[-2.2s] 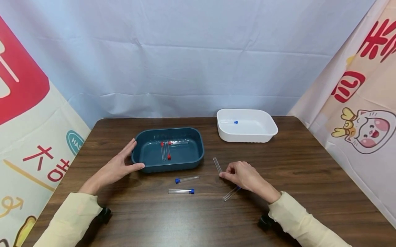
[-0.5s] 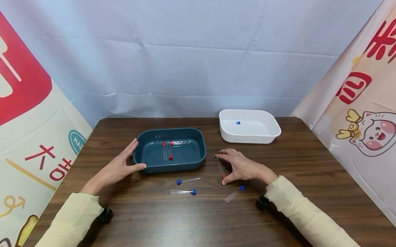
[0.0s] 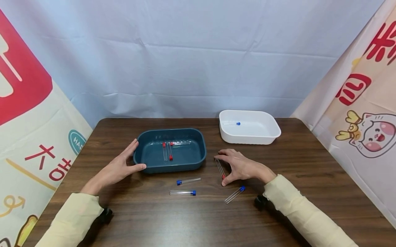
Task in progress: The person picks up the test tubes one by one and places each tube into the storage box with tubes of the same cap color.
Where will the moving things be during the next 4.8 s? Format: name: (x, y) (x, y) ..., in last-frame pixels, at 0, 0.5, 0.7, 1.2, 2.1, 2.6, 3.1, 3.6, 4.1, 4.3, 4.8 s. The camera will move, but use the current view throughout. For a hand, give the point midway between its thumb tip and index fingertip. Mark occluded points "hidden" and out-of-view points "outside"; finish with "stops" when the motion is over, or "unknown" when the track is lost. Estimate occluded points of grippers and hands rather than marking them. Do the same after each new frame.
red-capped test tube: (220, 169) (221, 169) (222, 169) (220, 167) (206, 153) (196, 146) (183, 143) (172, 143) (166, 145) (163, 147) (160, 148)
right hand: (222, 170) (223, 170) (224, 169) (222, 167) (209, 154) (198, 147) (185, 144) (174, 143) (168, 144) (166, 146) (162, 146)

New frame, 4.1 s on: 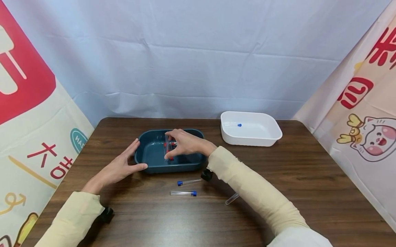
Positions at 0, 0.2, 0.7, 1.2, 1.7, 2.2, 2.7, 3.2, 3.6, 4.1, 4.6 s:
red-capped test tube: (167, 145) (165, 147) (161, 149) (160, 150) stops
right hand: (170, 145) (167, 146) (163, 146) (163, 145) (170, 143) (192, 133) (216, 128) (237, 129) (250, 133) (265, 134) (280, 132)

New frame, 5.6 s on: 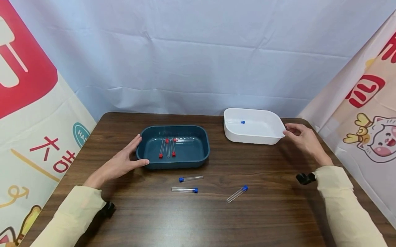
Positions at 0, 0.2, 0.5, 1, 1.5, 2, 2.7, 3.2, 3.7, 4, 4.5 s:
white storage box: (254, 126) (254, 126) (254, 126) (254, 127) (255, 129) (255, 133) (252, 140) (251, 145) stops
right hand: (289, 129) (288, 128) (287, 128) (284, 129) (287, 132) (286, 137) (284, 143) (284, 144) (282, 146) (282, 148) (281, 150)

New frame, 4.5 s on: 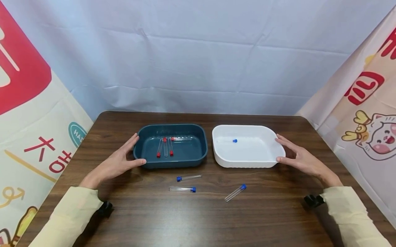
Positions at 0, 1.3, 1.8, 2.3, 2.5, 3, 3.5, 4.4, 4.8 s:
blue-capped test tube: (183, 189) (183, 189) (183, 189) (183, 189) (183, 189) (184, 189) (184, 192) (190, 198) (191, 200)
left hand: (146, 147) (170, 160) (186, 177) (194, 185) (194, 186) (193, 189) (194, 192) (201, 193) (201, 195)

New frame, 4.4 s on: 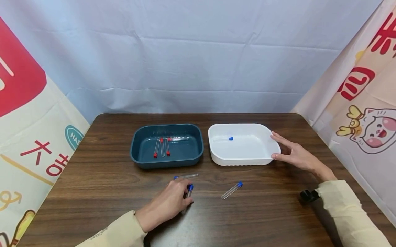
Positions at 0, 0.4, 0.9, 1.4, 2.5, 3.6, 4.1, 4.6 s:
blue-capped test tube: (187, 197) (188, 199) (190, 200) (189, 202) (210, 183) (238, 144) (246, 141) (245, 140)
left hand: (198, 192) (197, 193) (198, 199) (197, 202) (218, 182) (244, 145) (251, 141) (251, 140)

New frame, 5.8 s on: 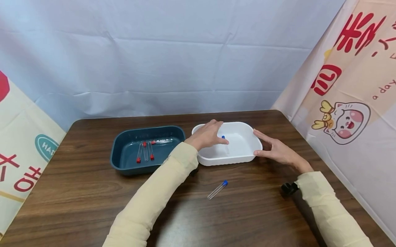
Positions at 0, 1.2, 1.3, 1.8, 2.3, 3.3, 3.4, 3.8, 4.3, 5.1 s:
blue-capped test tube: hidden (170, 180) (170, 180) (170, 180) (170, 180) (170, 180) (170, 180) (171, 181) (171, 183) (182, 191)
left hand: (230, 132) (203, 130) (200, 132) (191, 145) (185, 158) (181, 181) (180, 180) (178, 181) (179, 183) (190, 190)

